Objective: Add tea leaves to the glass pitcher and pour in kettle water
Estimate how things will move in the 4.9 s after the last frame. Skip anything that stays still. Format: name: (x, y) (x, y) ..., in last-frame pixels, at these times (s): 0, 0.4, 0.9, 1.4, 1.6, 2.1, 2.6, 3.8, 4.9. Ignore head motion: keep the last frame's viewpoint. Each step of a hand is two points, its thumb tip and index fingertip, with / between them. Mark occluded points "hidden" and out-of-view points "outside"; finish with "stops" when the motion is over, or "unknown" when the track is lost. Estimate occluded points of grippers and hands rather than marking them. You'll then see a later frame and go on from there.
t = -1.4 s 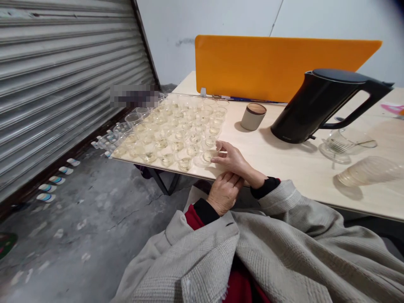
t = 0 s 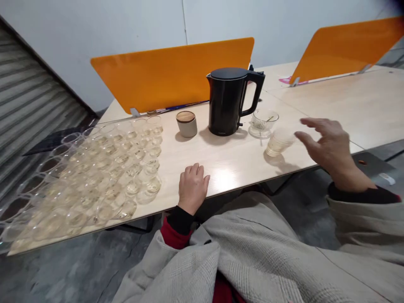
clear plastic cup: hidden hidden (276, 140) (278, 139) (276, 140) (289, 127) (206, 154) (186, 161) (186, 161)
grey ceramic tea canister: (187, 125) (187, 125) (187, 125) (187, 125) (187, 125) (187, 125) (187, 125) (187, 125) (208, 133)
round wooden lid: (186, 116) (186, 116) (186, 116) (186, 116) (186, 116) (186, 116) (186, 116) (186, 116) (212, 123)
right hand: (296, 132)/(297, 122) (283, 141)/(280, 141) (286, 138)/(285, 136) (282, 140)/(283, 140) (281, 138)/(281, 139) (293, 130)/(291, 131) (214, 151)/(215, 153) (196, 131)/(196, 120) (204, 134)/(207, 111)

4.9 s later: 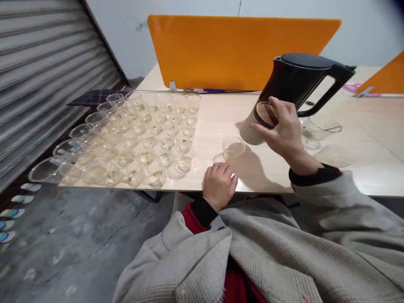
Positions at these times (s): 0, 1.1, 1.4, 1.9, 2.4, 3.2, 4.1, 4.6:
grey ceramic tea canister: (258, 125) (264, 158) (260, 164) (252, 166) (233, 169) (239, 168) stops
round wooden lid: (266, 114) (277, 148) (274, 152) (261, 158) (238, 161) (266, 152) (269, 157) (269, 157)
long gold spoon: (328, 129) (328, 129) (328, 129) (328, 129) (328, 129) (328, 129) (324, 128) (362, 116)
left hand: (236, 175)/(234, 171) (246, 150)/(229, 134) (243, 149)/(224, 133) (233, 173)/(226, 152) (246, 180)/(232, 151) (248, 183)/(230, 153) (244, 181)/(229, 152) (246, 183)/(230, 154)
right hand: (252, 125)/(266, 99) (259, 158)/(271, 130) (258, 166)/(269, 134) (248, 166)/(257, 142) (227, 173)/(235, 145) (256, 156)/(263, 144) (322, 122)/(332, 124) (387, 122)/(377, 116)

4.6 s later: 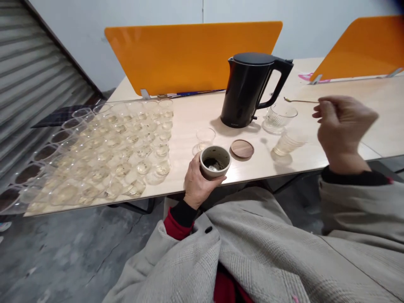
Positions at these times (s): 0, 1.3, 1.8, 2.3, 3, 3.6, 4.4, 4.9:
grey ceramic tea canister: (214, 164) (220, 170) (221, 170) (221, 170) (219, 169) (215, 166) stops
long gold spoon: (304, 101) (226, 160) (224, 162) (223, 159) (232, 151) (241, 118) (242, 114) (300, 107)
left hand: (223, 176)/(203, 151) (229, 182)/(209, 155) (229, 182)/(210, 155) (229, 183)/(209, 155) (229, 181)/(206, 155) (225, 178)/(202, 153) (222, 177)/(202, 153) (221, 175)/(201, 153)
right hand: (321, 104)/(314, 100) (243, 166)/(235, 171) (239, 165)/(238, 173) (237, 149)/(236, 159) (245, 140)/(243, 145) (272, 117)/(267, 112) (264, 114)/(261, 113) (317, 105)/(309, 104)

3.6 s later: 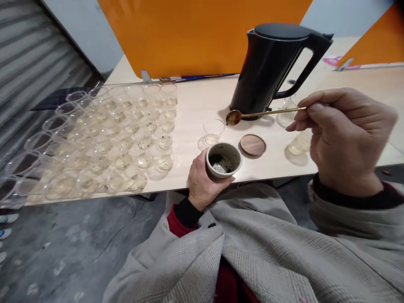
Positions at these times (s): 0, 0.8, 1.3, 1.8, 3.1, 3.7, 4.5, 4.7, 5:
grey ceramic tea canister: (222, 163) (220, 162) (219, 162) (220, 162) (227, 163) (221, 165) (226, 103) (216, 97) (214, 98)
round wooden lid: (252, 145) (252, 145) (252, 145) (252, 145) (247, 144) (221, 161) (230, 89) (219, 83) (214, 86)
long gold spoon: (268, 113) (262, 106) (327, 99) (317, 109) stops
left hand: (232, 177)/(210, 149) (229, 176)/(209, 149) (228, 173)/(208, 148) (230, 174)/(208, 148) (239, 178)/(214, 150) (237, 176)/(213, 150) (237, 182)/(225, 161) stops
right hand: (303, 112)/(300, 105) (288, 107)/(284, 105) (349, 98)/(339, 97) (337, 94)/(352, 95) (240, 155)/(236, 128) (214, 180)/(208, 144) (219, 103)/(224, 73) (210, 96)/(215, 75) (207, 98)/(209, 80)

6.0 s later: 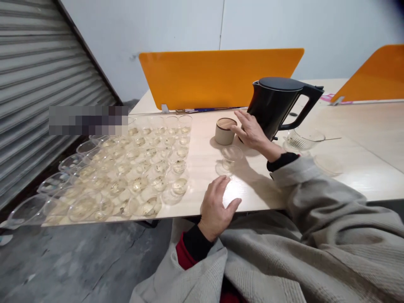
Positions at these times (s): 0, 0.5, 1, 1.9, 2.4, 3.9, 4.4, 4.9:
clear plastic cup: (229, 161) (231, 160) (238, 168) stops
black electric kettle: (273, 107) (273, 107) (273, 107) (270, 114) (268, 118) (349, 187) (337, 196) (325, 201)
left hand: (238, 198)/(232, 180) (233, 171)/(217, 152) (236, 181)/(230, 163) (232, 179)/(221, 161) (232, 180)/(224, 163) (300, 222)/(273, 174) (332, 232)/(295, 193) (314, 220)/(290, 196)
right hand: (229, 127)/(230, 113) (250, 160)/(245, 148) (244, 172)/(237, 159) unknown

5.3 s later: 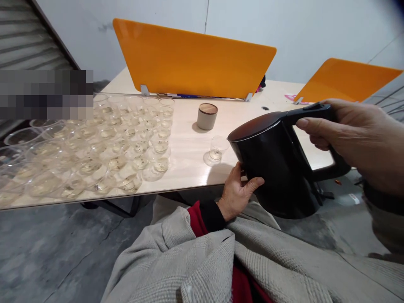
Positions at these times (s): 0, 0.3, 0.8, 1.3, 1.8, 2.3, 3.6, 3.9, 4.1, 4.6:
black electric kettle: (275, 163) (271, 162) (269, 162) (269, 161) (269, 161) (270, 162) (325, 142) (309, 108) (293, 87) (249, 101)
left hand: (267, 177)/(254, 165) (264, 175)/(253, 162) (262, 173)/(252, 162) (259, 172)/(251, 162) (259, 172)/(251, 162) (259, 172)/(251, 163) (292, 176)/(267, 136) (261, 143)/(248, 112) (218, 146)/(208, 128) (199, 160)/(195, 149)
right hand: (294, 120)/(313, 131) (288, 122)/(310, 128) (283, 120)/(298, 126) (277, 121)/(292, 126) stops

